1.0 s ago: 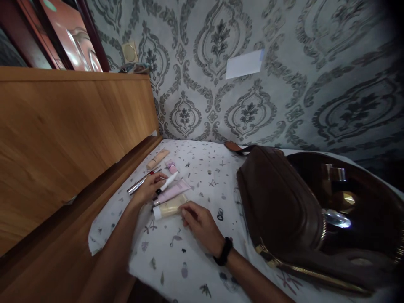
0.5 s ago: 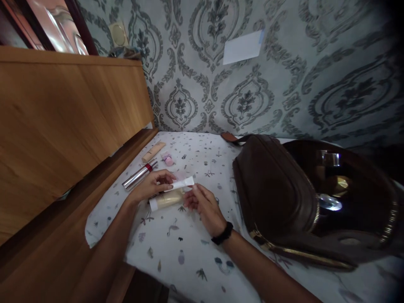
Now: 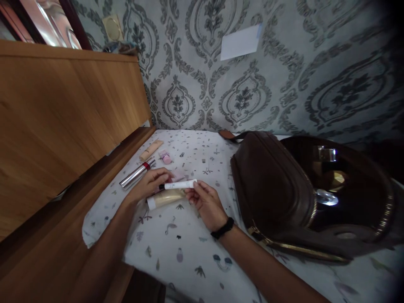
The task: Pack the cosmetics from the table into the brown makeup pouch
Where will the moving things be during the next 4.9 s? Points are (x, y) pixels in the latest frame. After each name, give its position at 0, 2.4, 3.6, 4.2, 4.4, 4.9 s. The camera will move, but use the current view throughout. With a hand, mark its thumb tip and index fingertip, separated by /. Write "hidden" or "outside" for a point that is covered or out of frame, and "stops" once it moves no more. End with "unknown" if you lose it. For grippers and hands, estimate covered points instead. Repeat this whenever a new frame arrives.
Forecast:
white tube with black cap: (179, 185) (318, 152) (376, 170) (375, 165) (379, 166) (378, 161)
left hand: (170, 176)/(173, 180) (302, 131)/(291, 132) (378, 156)/(373, 154) (371, 149)/(370, 150) (376, 149)/(370, 150) (377, 142)/(365, 142)

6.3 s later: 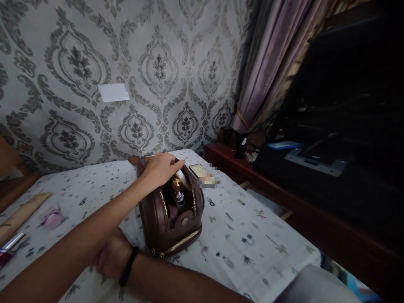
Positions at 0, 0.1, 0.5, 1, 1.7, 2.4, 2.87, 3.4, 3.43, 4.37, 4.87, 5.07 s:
left hand: (184, 161)/(173, 171) (185, 162)/(175, 170) (176, 170)/(177, 167) (173, 168)/(174, 169) (174, 169)/(176, 169) (175, 165)/(177, 166) (177, 186)/(178, 160) (175, 193)/(184, 163) (174, 192)/(184, 162) (177, 192)/(183, 157) (175, 192)/(180, 155) (175, 192)/(180, 154)
right hand: (89, 227)/(82, 235) (88, 231)/(82, 236) (90, 230)/(86, 235) (75, 235)/(84, 244) (184, 169)/(182, 165) (182, 172)/(176, 168) (179, 174)/(178, 174) (181, 172)/(178, 171) (181, 173)/(177, 172) (185, 174)/(180, 170) (187, 178)/(168, 165) (182, 172)/(165, 164)

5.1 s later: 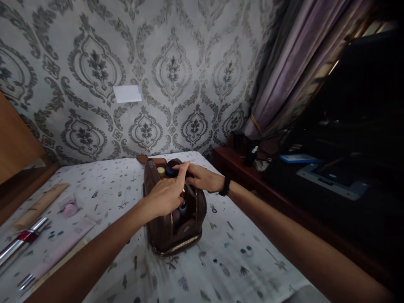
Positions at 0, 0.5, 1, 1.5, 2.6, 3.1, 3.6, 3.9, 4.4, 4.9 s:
left hand: (179, 198)/(186, 162) (181, 194)/(184, 160) (182, 200)/(183, 160) (182, 199)/(187, 164) (192, 211)/(192, 215) (191, 215)/(191, 214) (187, 215)/(184, 220) (185, 216)/(183, 222) (183, 211)/(183, 211) (185, 209)/(181, 211)
right hand: (187, 179)/(172, 170) (189, 178)/(187, 174) (182, 188)/(181, 183) (184, 189)/(184, 186) (187, 186)/(185, 184) stops

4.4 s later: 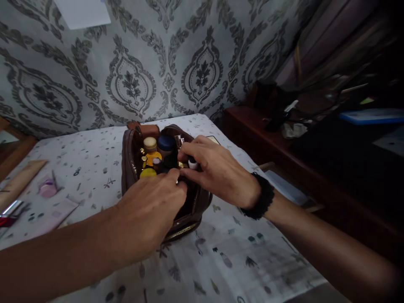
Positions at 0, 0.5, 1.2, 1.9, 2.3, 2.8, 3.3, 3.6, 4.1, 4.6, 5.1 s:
left hand: (174, 201)/(174, 200) (177, 198)/(172, 200) (172, 203)/(184, 190) (172, 203)/(179, 198) (171, 207)/(181, 201) (172, 206)/(183, 196) (169, 202)/(179, 190) (172, 201)/(178, 193) (179, 201)/(178, 188) (174, 194)/(180, 169) (170, 193)/(178, 163)

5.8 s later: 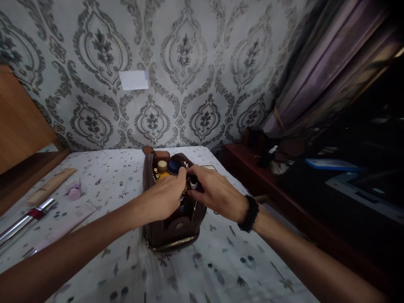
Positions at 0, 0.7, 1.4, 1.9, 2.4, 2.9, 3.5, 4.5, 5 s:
left hand: (176, 193)/(184, 183) (170, 181)/(179, 169) (109, 207)/(114, 199) (109, 216)/(114, 210) (113, 218)/(118, 212) (114, 222)/(122, 215) (91, 208)/(98, 201) unknown
right hand: (191, 189)/(187, 177) (193, 197)/(184, 178) (199, 198)/(194, 182) (185, 188)/(185, 185) (183, 179)/(182, 175) (164, 228)/(156, 214) (58, 272)/(57, 276) (74, 253)/(78, 261) (78, 249)/(85, 255)

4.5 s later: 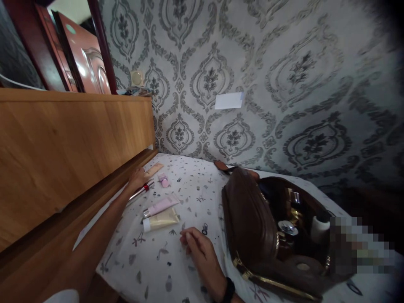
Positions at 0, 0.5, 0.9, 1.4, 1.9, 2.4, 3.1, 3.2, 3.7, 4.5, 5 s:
peach cosmetic tube: (151, 170) (151, 169) (157, 173) (178, 209) (178, 210) (172, 212) (189, 211) (188, 209) (190, 211) (191, 218) (190, 220)
right hand: (186, 230)/(179, 238) (189, 228)/(182, 236) (191, 226)/(183, 232) (203, 222)/(190, 221) (196, 228)/(189, 221) (202, 230)/(187, 223) (211, 230)/(193, 211) (210, 231)/(193, 210) (214, 228)/(196, 214) (212, 227)/(203, 216) (214, 223)/(201, 219)

